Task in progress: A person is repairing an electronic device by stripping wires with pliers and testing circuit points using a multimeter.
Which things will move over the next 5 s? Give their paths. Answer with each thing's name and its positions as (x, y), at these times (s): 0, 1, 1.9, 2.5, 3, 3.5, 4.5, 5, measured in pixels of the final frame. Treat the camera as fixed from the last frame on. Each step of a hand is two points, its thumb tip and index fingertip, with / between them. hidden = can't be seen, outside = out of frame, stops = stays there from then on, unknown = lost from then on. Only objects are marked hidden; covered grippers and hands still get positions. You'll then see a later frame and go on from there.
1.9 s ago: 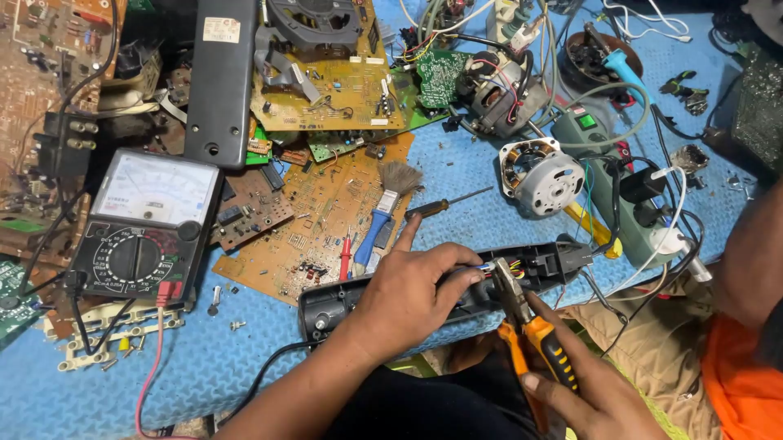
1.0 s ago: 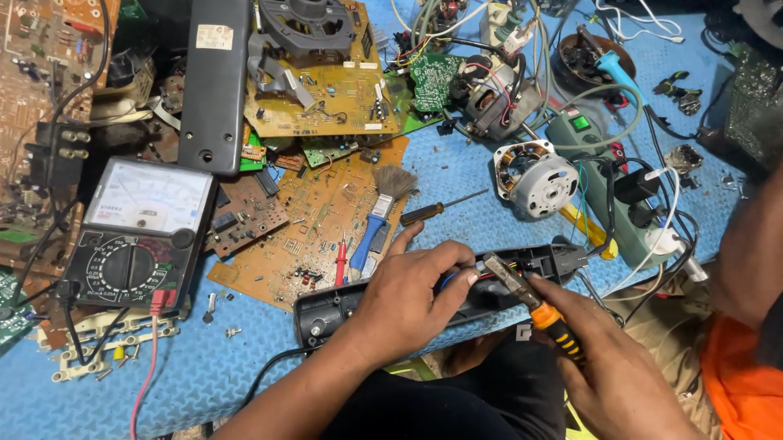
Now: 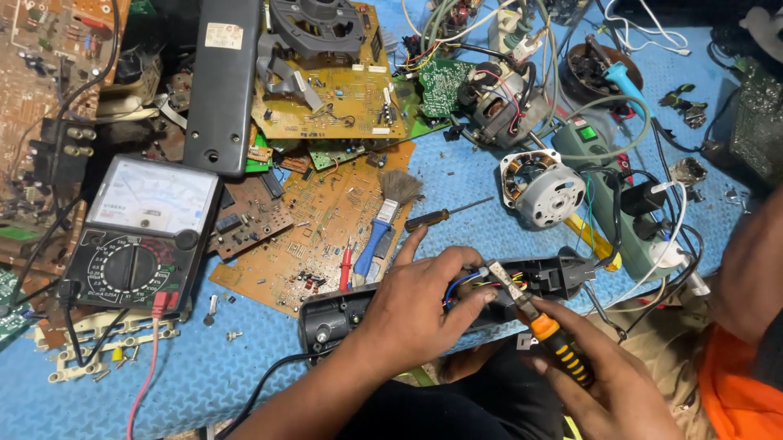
orange-handled pliers: (541, 324) (491, 325) (490, 312) (503, 299) (504, 305) (502, 289) (481, 316) (533, 289)
long black open device housing with wires: (448, 303) (446, 299) (450, 299) (446, 286) (451, 304) (435, 287) (426, 282) (426, 282)
left hand: (489, 296)/(479, 264) (494, 349)/(490, 224) (487, 331)/(486, 230) (504, 334)/(487, 204) (503, 355)/(482, 271) (401, 303)/(470, 253) (459, 340)/(479, 315) unknown
right hand: (536, 366)/(535, 302) (512, 353)/(493, 305) (513, 337)/(480, 298) (523, 327)/(502, 288) (522, 334)/(503, 295) (525, 314)/(497, 269) (522, 321)/(476, 301) unknown

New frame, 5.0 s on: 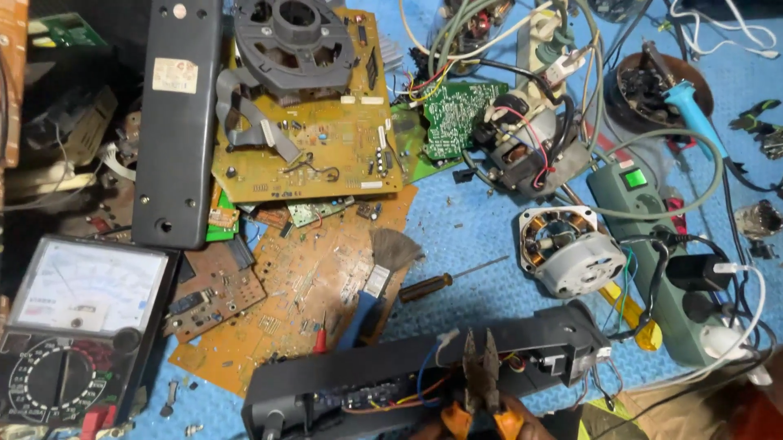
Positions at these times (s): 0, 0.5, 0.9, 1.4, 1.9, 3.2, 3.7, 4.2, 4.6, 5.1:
orange-handled pliers: (553, 409) (638, 391) (473, 236) (429, 257) (443, 255) stops
long black open device housing with wires: (422, 373) (422, 373) (432, 374) (435, 385) (436, 387) (435, 389) (424, 386) (436, 384) (431, 383) (437, 381)

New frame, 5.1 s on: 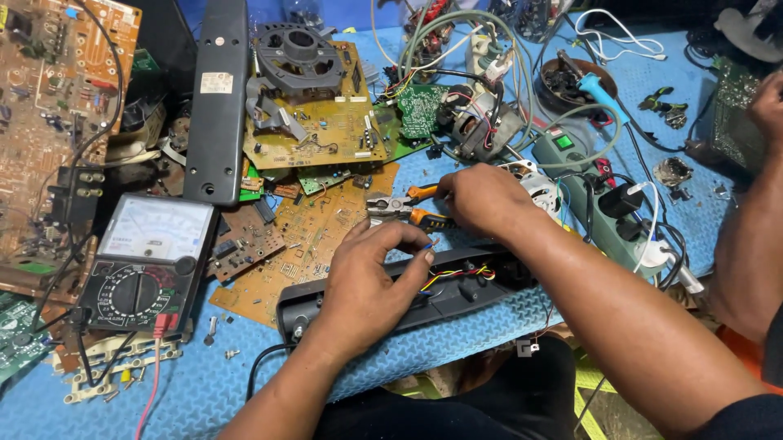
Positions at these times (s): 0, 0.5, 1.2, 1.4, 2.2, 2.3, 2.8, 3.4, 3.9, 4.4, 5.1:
long black open device housing with wires: (422, 288) (422, 289) (427, 295) (437, 298) (416, 294) (417, 294) (413, 298) (415, 294) stops
left hand: (428, 254)/(431, 243) (431, 253)/(431, 242) (429, 256)/(425, 250) (433, 267)/(432, 259) (420, 417)/(411, 406) (430, 430)/(421, 422) (398, 394)/(397, 392) (339, 346)/(337, 270) (361, 366)/(338, 283) (361, 359)/(336, 283) (363, 322)/(339, 305)
right hand: (449, 202)/(443, 198) (456, 237)/(449, 223) (459, 257)/(460, 250) (473, 262)/(476, 256) (483, 262)/(488, 256) (483, 263)/(489, 256) (480, 266)/(486, 255) (436, 315)/(435, 266) (435, 306)/(432, 293) (404, 314)/(382, 277) (370, 301)/(378, 290)

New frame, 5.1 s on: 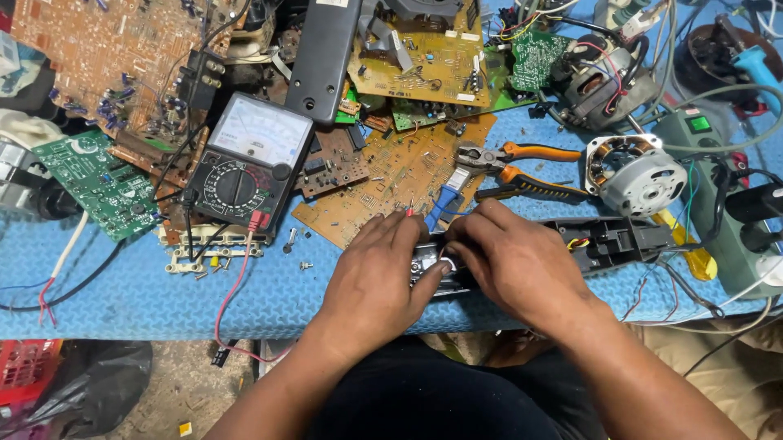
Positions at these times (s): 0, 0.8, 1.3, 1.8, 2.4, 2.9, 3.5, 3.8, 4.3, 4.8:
long black open device housing with wires: (508, 254) (503, 257) (526, 260) (522, 283) (525, 270) (528, 271) (530, 275) (534, 266) (533, 264) (534, 271)
red multimeter probe with lead: (410, 213) (410, 213) (410, 213) (410, 213) (410, 213) (409, 239) (364, 218) (305, 261) (505, 271) (493, 311)
left hand: (443, 265)/(422, 244) (439, 262)/(461, 250) (448, 262)/(462, 251) (424, 312)/(457, 278) (340, 320)/(345, 311) (372, 239)/(410, 234) (368, 222)/(380, 209) (320, 254)/(342, 238) (520, 277)/(559, 249) (502, 322)/(523, 239)
right hand: (451, 248)/(459, 239) (670, 333)/(678, 324) (529, 402)/(523, 383) (513, 317)/(525, 274) (513, 303)/(535, 269) (521, 311)/(539, 272) (530, 311)/(550, 275) (531, 305)/(548, 264) (536, 305)/(546, 255) (540, 312)/(557, 277)

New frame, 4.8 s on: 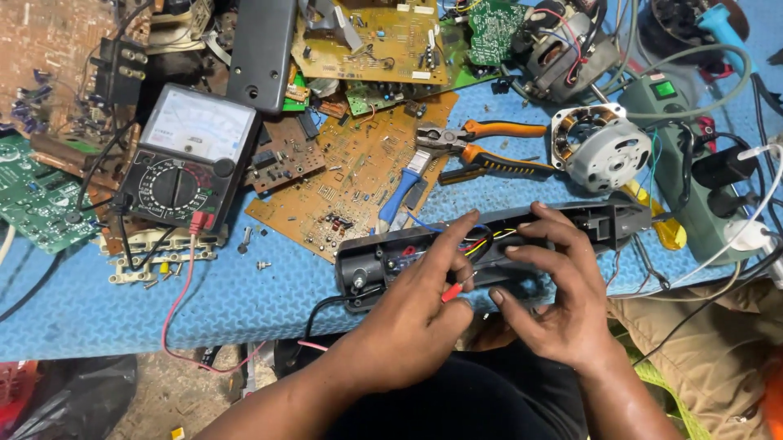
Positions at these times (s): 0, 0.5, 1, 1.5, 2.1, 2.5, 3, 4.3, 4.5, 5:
red multimeter probe with lead: (450, 293) (456, 311) (455, 379) (521, 356) (605, 365) (536, 318) (526, 307) (518, 290) stops
left hand: (456, 304)/(476, 216) (458, 329)/(466, 234) (459, 404)/(465, 305) (390, 437)/(420, 415) (433, 284)/(450, 274) (445, 256)/(453, 235) (447, 264)/(452, 235) (435, 262)/(459, 253) (424, 256)/(444, 241) (446, 261)/(437, 238)
right hand: (498, 291)/(513, 253) (484, 298)/(495, 263) (498, 391)/(472, 352) (586, 345)/(554, 332) (547, 328)/(567, 328) (500, 292)/(503, 270) (487, 287)/(484, 264) (478, 283)/(476, 264) stops

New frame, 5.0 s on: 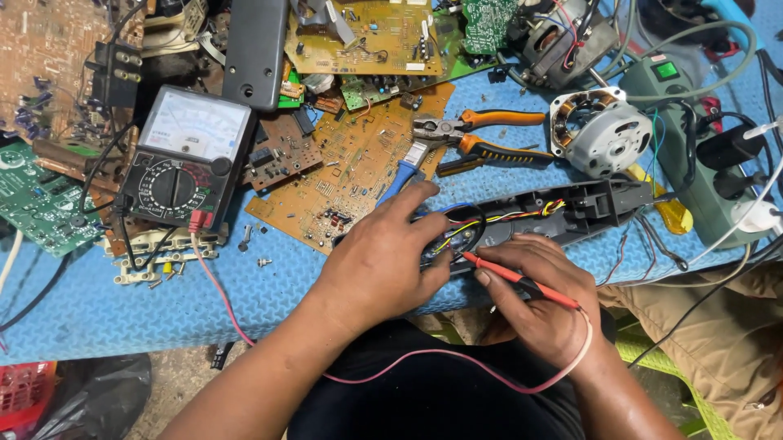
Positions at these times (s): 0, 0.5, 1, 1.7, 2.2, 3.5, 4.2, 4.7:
red multimeter probe with lead: (521, 281) (521, 281) (518, 278) (511, 274) (500, 277) (495, 269) (518, 267) (504, 267)
left hand: (448, 253)/(439, 231) (439, 251)/(442, 230) (441, 249)/(445, 237) (443, 253)/(440, 238) (447, 258)/(442, 243) (445, 235)/(444, 234) stops
right hand: (482, 275)/(479, 254) (481, 275)/(478, 255) (475, 273)/(473, 251) (472, 273)/(471, 248) (468, 272)/(471, 256) (464, 271)/(466, 251) (477, 269)/(477, 249) (468, 269)/(464, 252)

